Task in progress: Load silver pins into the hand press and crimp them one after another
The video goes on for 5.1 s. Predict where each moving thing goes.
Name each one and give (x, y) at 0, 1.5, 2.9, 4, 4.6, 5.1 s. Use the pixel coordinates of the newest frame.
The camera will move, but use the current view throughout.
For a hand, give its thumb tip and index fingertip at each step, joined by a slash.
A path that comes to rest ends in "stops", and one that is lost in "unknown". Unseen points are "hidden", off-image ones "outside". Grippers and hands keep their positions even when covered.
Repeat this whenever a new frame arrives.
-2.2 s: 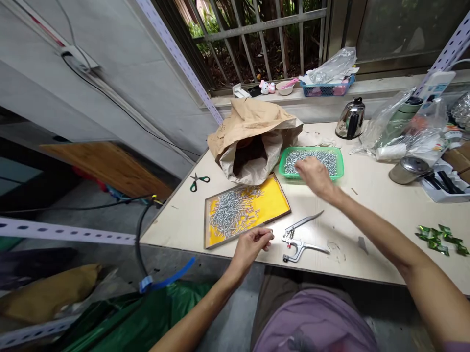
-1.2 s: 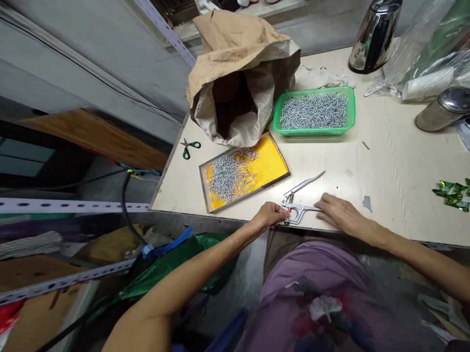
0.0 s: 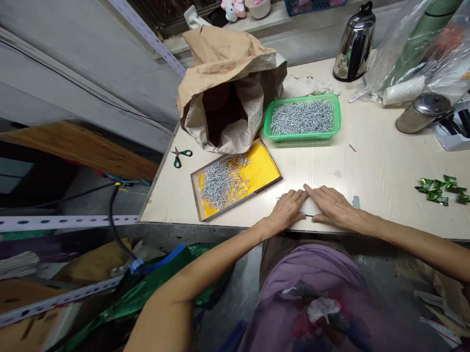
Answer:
silver hand press pliers: (307, 207) (284, 207) (288, 206) (288, 207) (289, 208) (304, 204)
left hand: (304, 214)/(309, 195) (316, 221)/(318, 210) (275, 209)/(275, 212) (281, 219)/(277, 223) (277, 217)/(274, 222) (302, 214)/(304, 191)
right hand: (313, 215)/(303, 189) (286, 197)/(284, 197) (306, 211)/(305, 213) (305, 219)/(296, 188) (306, 212)/(304, 197) (310, 217)/(304, 196)

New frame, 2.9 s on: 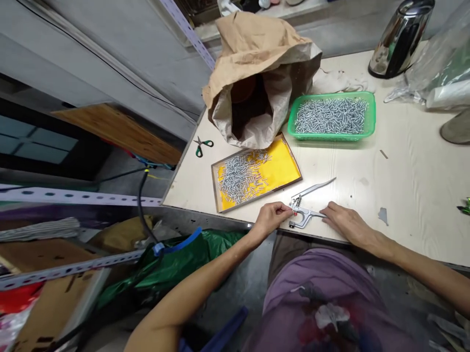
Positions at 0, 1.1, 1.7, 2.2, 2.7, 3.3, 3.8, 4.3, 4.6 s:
silver hand press pliers: (305, 209) (304, 209) (304, 210) (320, 208) (320, 211) (310, 193) (307, 198) (306, 206) (310, 199)
left hand: (293, 212)/(292, 214) (297, 222)/(293, 225) (293, 219)/(289, 224) (319, 219)/(324, 195) (321, 218)/(319, 215) (328, 207)/(335, 198) (329, 212)/(337, 208) (267, 189)/(271, 185) (265, 177)/(266, 183)
right hand: (325, 216)/(323, 219) (323, 225)/(315, 191) (324, 218)/(323, 202) (329, 223)/(324, 200) (327, 218)/(330, 215) (334, 211)/(336, 191) (328, 177)/(327, 177) (289, 195)/(291, 200) (319, 117)/(312, 110)

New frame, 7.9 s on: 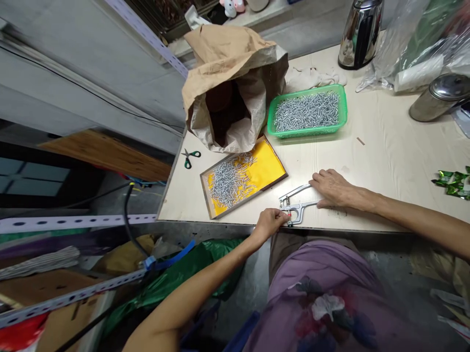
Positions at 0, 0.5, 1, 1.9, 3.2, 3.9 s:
silver hand press pliers: (297, 203) (311, 201) (298, 198) stops
left hand: (290, 214)/(286, 221) (315, 207)/(312, 193) (310, 200)/(310, 202) (323, 238)/(327, 233) (288, 206)/(287, 209) (292, 212)/(286, 218)
right hand: (317, 204)/(315, 189) (314, 202)/(307, 196) (317, 205)/(311, 200) (285, 207)/(291, 208) (316, 204)/(315, 204) (313, 210)/(306, 183)

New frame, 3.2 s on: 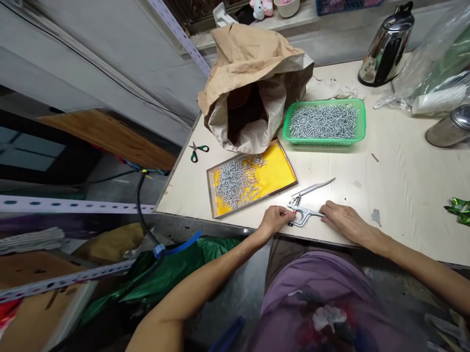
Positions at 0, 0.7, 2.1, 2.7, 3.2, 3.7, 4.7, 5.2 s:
silver hand press pliers: (305, 207) (304, 211) (320, 210) (316, 208) (302, 211) stops
left hand: (295, 215)/(293, 218) (299, 221)/(291, 227) (319, 218)/(322, 202) (322, 208)/(319, 209) (333, 232)/(336, 218) (326, 253)/(329, 243) (268, 194)/(271, 195) (294, 221)/(291, 224)
right hand: (324, 216)/(323, 216) (321, 222)/(315, 194) (330, 218)/(328, 207) (328, 203)/(328, 209) (329, 194)/(329, 189) (291, 220)/(295, 222) (320, 219)/(319, 216) (325, 218)/(323, 225)

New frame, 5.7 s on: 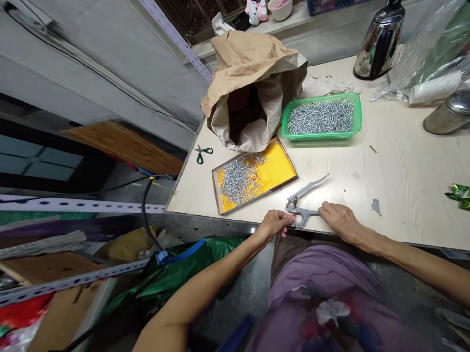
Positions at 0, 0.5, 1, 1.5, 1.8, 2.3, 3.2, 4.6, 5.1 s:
silver hand press pliers: (303, 207) (303, 208) (303, 208) (303, 208) (303, 209) (319, 206) (300, 198) (299, 204) (299, 204)
left hand: (299, 218)/(293, 222) (298, 220)/(293, 223) (298, 220)/(290, 223) (300, 220)/(290, 223) (294, 216)/(289, 220) (318, 215)/(321, 193) (319, 208)/(324, 197) (255, 182)/(258, 182) (258, 180)/(258, 179)
right hand: (326, 211)/(322, 217) (327, 211)/(322, 216) (320, 221)/(315, 192) (321, 216)/(318, 189) (322, 213)/(322, 199) (327, 217)/(323, 198) (326, 202)/(325, 187) (302, 138)/(296, 132) (250, 176)/(257, 179)

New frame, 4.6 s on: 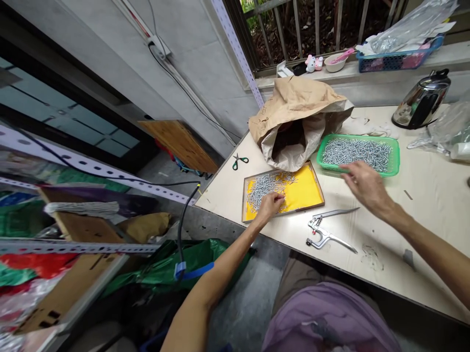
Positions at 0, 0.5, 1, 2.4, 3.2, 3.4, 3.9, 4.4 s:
left hand: (281, 199)/(284, 200) (287, 198)/(287, 197) (282, 197)/(276, 196) (314, 244)/(310, 245) (314, 247)/(308, 249) (314, 247)/(308, 249) (318, 248)/(309, 249) (325, 240)/(323, 235)
right hand: (342, 171)/(335, 165) (282, 193)/(287, 197) (280, 191)/(280, 197) (341, 248)/(340, 235) (345, 248)/(342, 221) (343, 248)/(341, 223) (344, 251)/(339, 218) (346, 246)/(347, 234)

